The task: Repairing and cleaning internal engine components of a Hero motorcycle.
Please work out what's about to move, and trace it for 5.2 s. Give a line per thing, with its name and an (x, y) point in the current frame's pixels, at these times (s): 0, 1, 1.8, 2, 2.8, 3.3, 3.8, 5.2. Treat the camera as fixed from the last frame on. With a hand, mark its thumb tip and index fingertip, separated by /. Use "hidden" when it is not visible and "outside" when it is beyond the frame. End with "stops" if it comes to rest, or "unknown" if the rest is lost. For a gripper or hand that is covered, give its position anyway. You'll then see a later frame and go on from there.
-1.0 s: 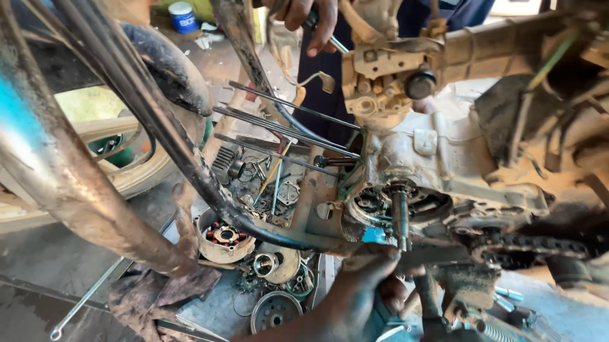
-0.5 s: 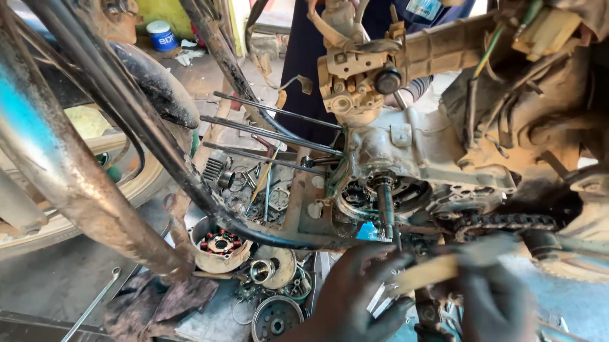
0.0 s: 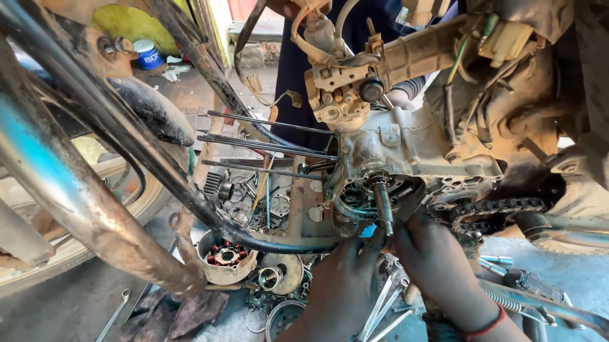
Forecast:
flat metal scraper blade: (406, 211) (417, 208) (409, 210) (411, 210) (416, 196) stops
left hand: (377, 267)/(383, 227) (376, 254)/(396, 226) (385, 265)/(393, 240) (385, 264)/(395, 237) (397, 254)/(402, 242) (397, 267)/(400, 229) (385, 265)/(385, 228) (399, 286)/(405, 242)
right hand: (398, 227)/(402, 235) (413, 217)/(413, 230) (404, 218)/(412, 229) (407, 217)/(414, 232) (416, 208)/(426, 220) (416, 211)/(431, 219) (408, 212)/(411, 222) (410, 208)/(417, 224)

